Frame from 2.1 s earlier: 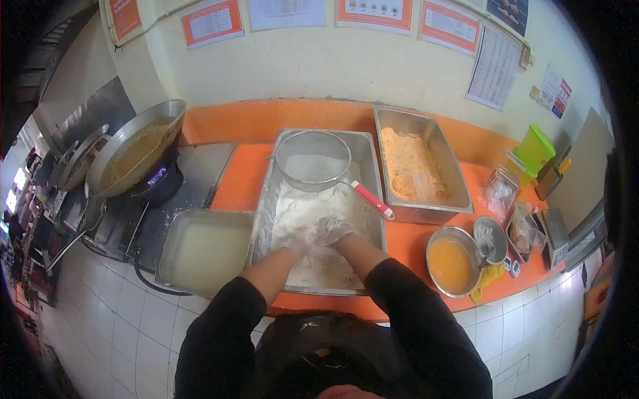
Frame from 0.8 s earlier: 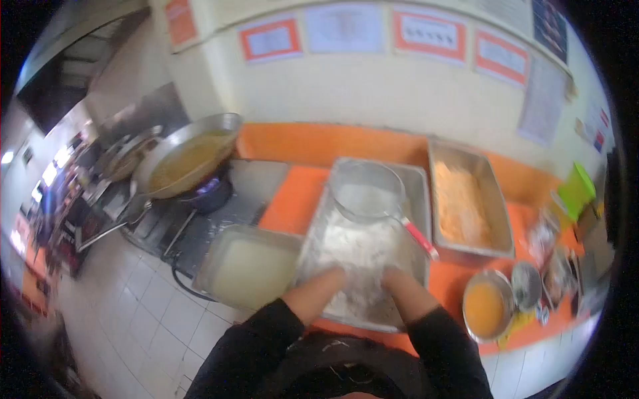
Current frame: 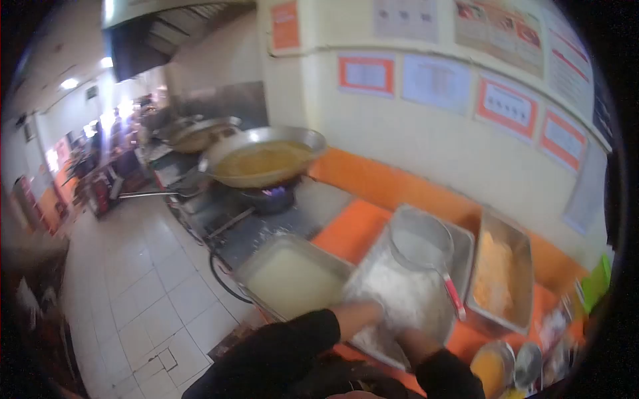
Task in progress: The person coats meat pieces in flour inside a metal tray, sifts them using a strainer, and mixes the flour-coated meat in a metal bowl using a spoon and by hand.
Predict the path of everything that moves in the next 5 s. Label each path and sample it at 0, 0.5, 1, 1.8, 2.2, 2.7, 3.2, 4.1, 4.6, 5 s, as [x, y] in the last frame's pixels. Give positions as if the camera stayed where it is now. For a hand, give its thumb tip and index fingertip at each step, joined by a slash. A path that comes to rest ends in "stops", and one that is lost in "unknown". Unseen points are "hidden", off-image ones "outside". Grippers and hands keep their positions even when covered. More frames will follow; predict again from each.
flour-coated meat pieces: [392, 321] [400, 308] [389, 319] [391, 318] [391, 313] [399, 304] [381, 321] [395, 327] stops
left hand: [394, 316]/[394, 310] [388, 309]/[386, 306] [364, 339]/[366, 335] [394, 304]/[397, 296] [383, 327]/[384, 319] [387, 305]/[383, 304] [380, 311]/[376, 306] [369, 314]/[364, 312] [382, 320]/[381, 313] [381, 319]/[379, 311]

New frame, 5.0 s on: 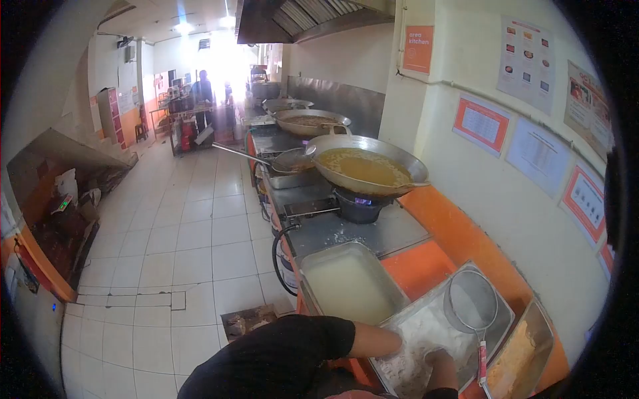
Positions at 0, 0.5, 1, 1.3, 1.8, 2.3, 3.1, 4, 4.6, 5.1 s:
flour-coated meat pieces: [409, 367] [411, 368] [405, 368] [416, 363] [410, 369] [424, 368] [401, 376] [414, 370] [387, 342] [409, 364]
left hand: [401, 357]/[403, 350] [402, 357]/[404, 350] [408, 358]/[410, 350] [412, 357]/[414, 349] [415, 359]/[416, 352] [410, 361]/[412, 354] [410, 361]/[411, 354] [398, 372]/[414, 355] [380, 327]/[383, 320] [401, 347]/[402, 339]

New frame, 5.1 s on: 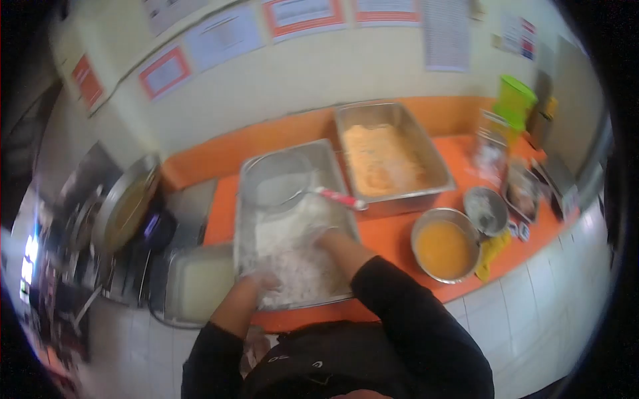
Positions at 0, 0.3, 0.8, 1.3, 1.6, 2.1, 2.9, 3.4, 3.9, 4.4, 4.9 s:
flour-coated meat pieces: [298, 269] [291, 280] [289, 228] [273, 187] stops
left hand: [276, 271]/[271, 264] [288, 269]/[281, 262] [278, 229]/[272, 223] [263, 166]/[265, 161] [277, 233]/[276, 224] [276, 288]/[284, 283] [281, 270]/[289, 264] [260, 167]/[258, 156] [279, 288]/[280, 285] [293, 292]/[295, 288] [269, 173]/[264, 164]

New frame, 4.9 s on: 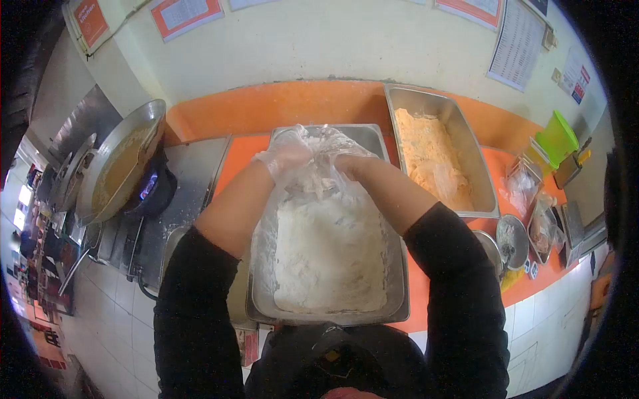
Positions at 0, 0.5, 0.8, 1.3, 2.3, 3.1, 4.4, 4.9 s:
left hand: [315, 155]/[307, 140] [297, 200]/[284, 192] [297, 274]/[290, 263] [291, 279]/[285, 273] [288, 274]/[281, 263] [304, 276]/[294, 263] [285, 260]/[284, 264] [286, 263]/[284, 264]
right hand: [316, 161]/[310, 151] [318, 155]/[299, 152] [322, 175]/[319, 156] [283, 282]/[280, 275] [347, 275]/[342, 269] [315, 260]/[306, 237] [296, 290]/[296, 281] [303, 274]/[303, 266]

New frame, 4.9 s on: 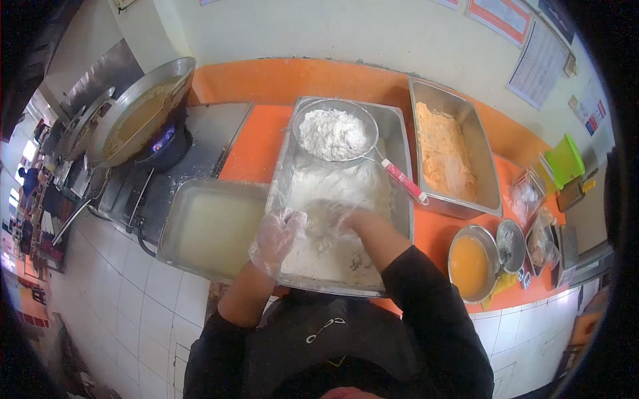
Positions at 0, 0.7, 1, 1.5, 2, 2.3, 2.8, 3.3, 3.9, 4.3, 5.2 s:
wire strainer with red handle: [340, 134] [340, 134] [340, 134] [340, 134] [340, 134] [340, 134] [340, 134] [340, 134] [340, 133] [345, 157] [356, 173]
flour-coated meat pieces: [332, 135] [332, 135] [332, 135] [332, 135] [332, 135] [332, 135] [332, 135] [332, 135] [331, 133] [341, 155] [353, 172]
left hand: [301, 218]/[298, 221] [301, 217]/[295, 221] [301, 219]/[295, 219] [311, 223]/[297, 223] [311, 240]/[299, 230] [314, 242]/[302, 235] [313, 251]/[299, 243] [339, 234]/[341, 225] [313, 228]/[319, 221] [306, 228]/[313, 224] [296, 229]/[302, 227]
right hand: [313, 236]/[313, 230] [296, 260]/[294, 256] [295, 247]/[292, 241] [350, 205]/[351, 199] [360, 181]/[360, 178] [349, 182]/[350, 175] [306, 210]/[304, 201] [324, 202]/[316, 177] [375, 162]/[369, 158] [357, 209]/[350, 206] [333, 239]/[324, 231]

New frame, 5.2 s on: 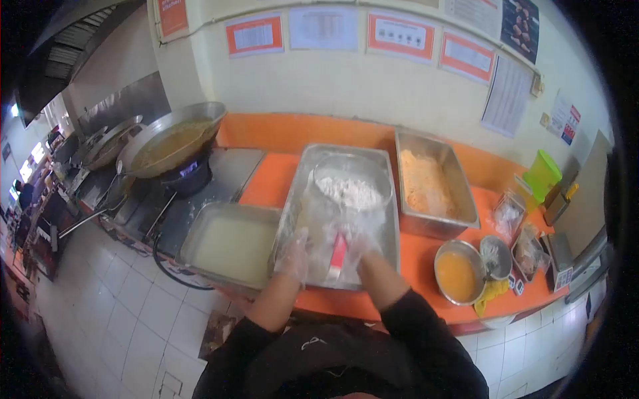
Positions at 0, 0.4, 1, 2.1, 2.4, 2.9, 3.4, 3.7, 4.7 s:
wire strainer with red handle: [350, 192] [343, 211] [339, 196] [335, 212] [335, 209] [335, 203] [330, 202] [336, 193] [357, 167]
flour-coated meat pieces: [348, 192] [345, 208] [337, 199] [338, 209] [337, 208] [339, 201] [335, 199] [334, 197] [351, 166]
left hand: [305, 234]/[309, 236] [299, 232]/[304, 235] [300, 232]/[306, 233] [299, 234]/[310, 236] [298, 228]/[308, 231] [299, 231]/[306, 230] [301, 235]/[301, 232] [299, 261]/[293, 254] [296, 228]/[299, 227]
right hand: [334, 234]/[328, 228] [324, 240]/[317, 244] [320, 238]/[313, 239] [306, 250]/[303, 249] [308, 248]/[305, 246] [304, 242]/[302, 239] [302, 240]/[300, 238] [309, 237]/[306, 234] [423, 188]/[423, 184]

